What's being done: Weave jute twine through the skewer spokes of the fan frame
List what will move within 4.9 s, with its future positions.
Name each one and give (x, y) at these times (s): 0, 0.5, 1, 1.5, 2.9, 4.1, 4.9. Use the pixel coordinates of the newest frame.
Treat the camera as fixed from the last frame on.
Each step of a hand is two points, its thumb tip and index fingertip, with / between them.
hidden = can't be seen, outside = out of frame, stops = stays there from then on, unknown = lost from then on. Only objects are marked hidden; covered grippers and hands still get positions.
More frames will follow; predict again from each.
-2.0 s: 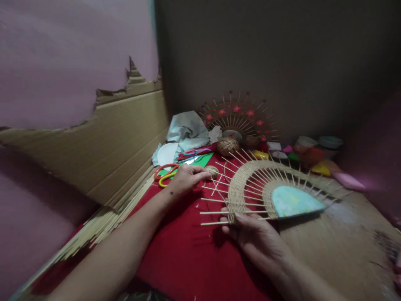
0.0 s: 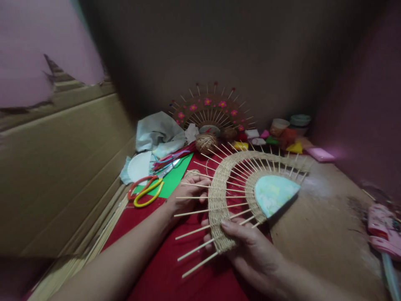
woven skewer fan frame with blue center: (248, 185) (248, 183) (249, 181) (251, 180) (248, 186) (248, 184) (258, 190)
left hand: (212, 181)/(212, 185) (213, 184)/(211, 186) (211, 183)/(212, 185) (213, 181)/(212, 185) (212, 185)/(213, 191) (189, 184)/(190, 187) (194, 178)/(194, 181)
right hand: (222, 223)/(216, 218) (221, 222)/(214, 217) (220, 225)/(211, 212) (220, 225)/(211, 210) (220, 229)/(210, 218) (225, 227)/(217, 199) (240, 248)/(224, 212)

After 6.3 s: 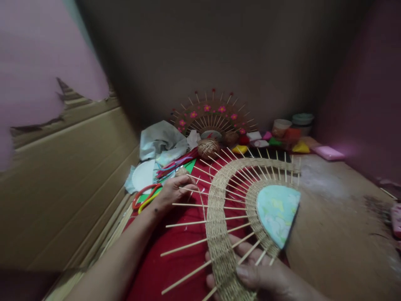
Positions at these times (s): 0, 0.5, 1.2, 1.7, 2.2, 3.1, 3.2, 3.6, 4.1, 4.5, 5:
woven skewer fan frame with blue center: (250, 192) (253, 193) (252, 193) (255, 193) (266, 189) (310, 156) (303, 151) (267, 185) (267, 188) (258, 194) (247, 201)
left hand: (196, 186)/(195, 190) (190, 180)/(192, 173) (190, 179)/(193, 177) (173, 168)/(173, 162) (166, 229)/(182, 225) (209, 186)/(207, 212) (207, 179)/(207, 203) (212, 189)/(205, 201) (207, 198)/(205, 201) (194, 190)/(195, 193) (158, 173)/(162, 171)
right hand: (243, 280)/(218, 236) (244, 274)/(222, 232) (243, 275)/(220, 234) (247, 271)/(225, 225) (243, 262)/(225, 212) (226, 243)/(213, 202) (219, 234)/(208, 201) (214, 245)/(204, 280) (227, 136)/(219, 115) (214, 152)/(209, 157) (211, 157)/(206, 157)

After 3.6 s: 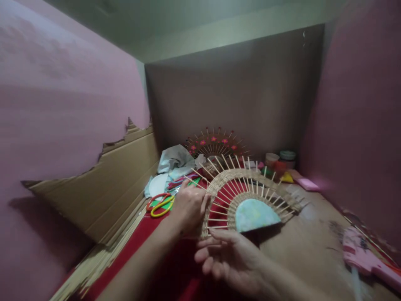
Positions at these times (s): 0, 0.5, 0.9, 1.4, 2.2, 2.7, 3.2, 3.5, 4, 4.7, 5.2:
woven skewer fan frame with blue center: (247, 196) (246, 197) (240, 200) (233, 205) (231, 207) (229, 208) (225, 209) (218, 210) (226, 207) (246, 203) (219, 229)
left hand: (210, 194)/(205, 204) (207, 200)/(205, 203) (199, 195)/(199, 198) (177, 180)/(179, 180) (201, 196)/(198, 201) (192, 188)/(189, 188) (191, 192)/(189, 193) (191, 195)/(189, 195) (192, 188)/(189, 188) (215, 182)/(217, 188) (204, 186)/(201, 192)
right hand: (208, 229)/(199, 248) (222, 161)/(219, 148) (214, 170)/(211, 173) (212, 173)/(209, 173) (208, 180)/(205, 180) (206, 173)/(198, 161) (207, 175)/(200, 181) (205, 191)/(195, 198) (210, 181)/(212, 187) (214, 176)/(212, 180) (207, 173)/(210, 179)

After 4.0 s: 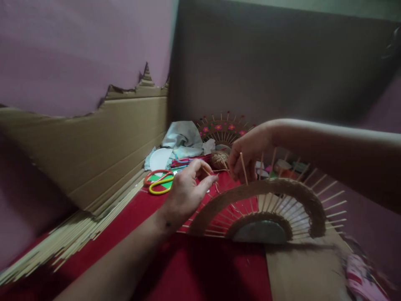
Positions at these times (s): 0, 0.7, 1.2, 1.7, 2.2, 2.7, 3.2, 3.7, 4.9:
woven skewer fan frame with blue center: (260, 210) (277, 210) (240, 230) (220, 235) (216, 237) (216, 237) (215, 238) (215, 237) (221, 239)
left hand: (215, 176)/(211, 174) (243, 177)/(241, 183) (229, 177)/(223, 182) (213, 192)/(209, 197) (211, 194)/(207, 202) (211, 194)/(207, 202) (211, 194)/(208, 202) stops
right hand: (236, 172)/(236, 180) (243, 168)/(240, 173) (233, 162)/(234, 170) (223, 182)/(224, 183) (217, 176)/(219, 177) (225, 183)/(225, 183) (224, 185)/(224, 185) (221, 183)/(222, 184) (241, 207)/(245, 212)

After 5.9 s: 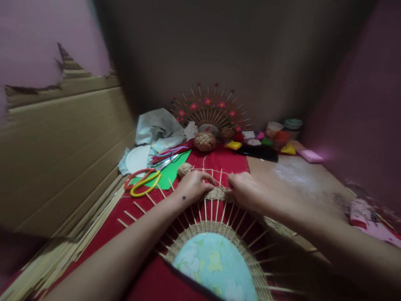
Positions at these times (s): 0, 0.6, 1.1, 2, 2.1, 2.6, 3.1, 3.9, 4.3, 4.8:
small jute twine ball: (185, 171) (184, 169) (207, 140) (227, 151) stops
left hand: (215, 187)/(216, 186) (212, 187)/(215, 188) (212, 189)/(216, 187) (213, 188)/(215, 187) (213, 188)/(215, 188) (209, 185)/(214, 185) (205, 180)/(209, 178) (223, 186)/(214, 190) (223, 185)/(214, 189) (219, 183)/(213, 189)
right hand: (230, 193)/(231, 191) (184, 177)/(179, 165) (203, 135)/(206, 137) (245, 127)/(243, 122) (238, 138)/(233, 135) (226, 185)/(222, 185) (228, 186)/(223, 189) (238, 179)/(234, 182) (240, 180)/(237, 182) (239, 166)/(235, 171)

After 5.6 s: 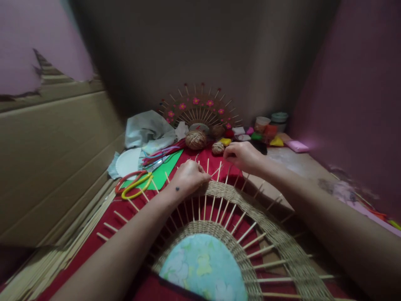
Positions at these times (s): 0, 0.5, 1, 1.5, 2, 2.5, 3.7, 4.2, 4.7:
left hand: (209, 178)/(205, 185) (213, 181)/(205, 187) (217, 184)/(217, 187) (221, 184)/(219, 183) (226, 183)/(223, 185) (224, 185)/(224, 186) (217, 185)/(215, 185) (231, 185)/(228, 187) (236, 190)/(222, 193)
right hand: (228, 159)/(224, 162) (235, 188)/(234, 193) (236, 187)/(236, 187) (241, 180)/(239, 182) (246, 171)/(244, 174) (245, 171)/(243, 173) (245, 189)/(240, 189) (252, 180)/(249, 184) (257, 186)/(251, 188)

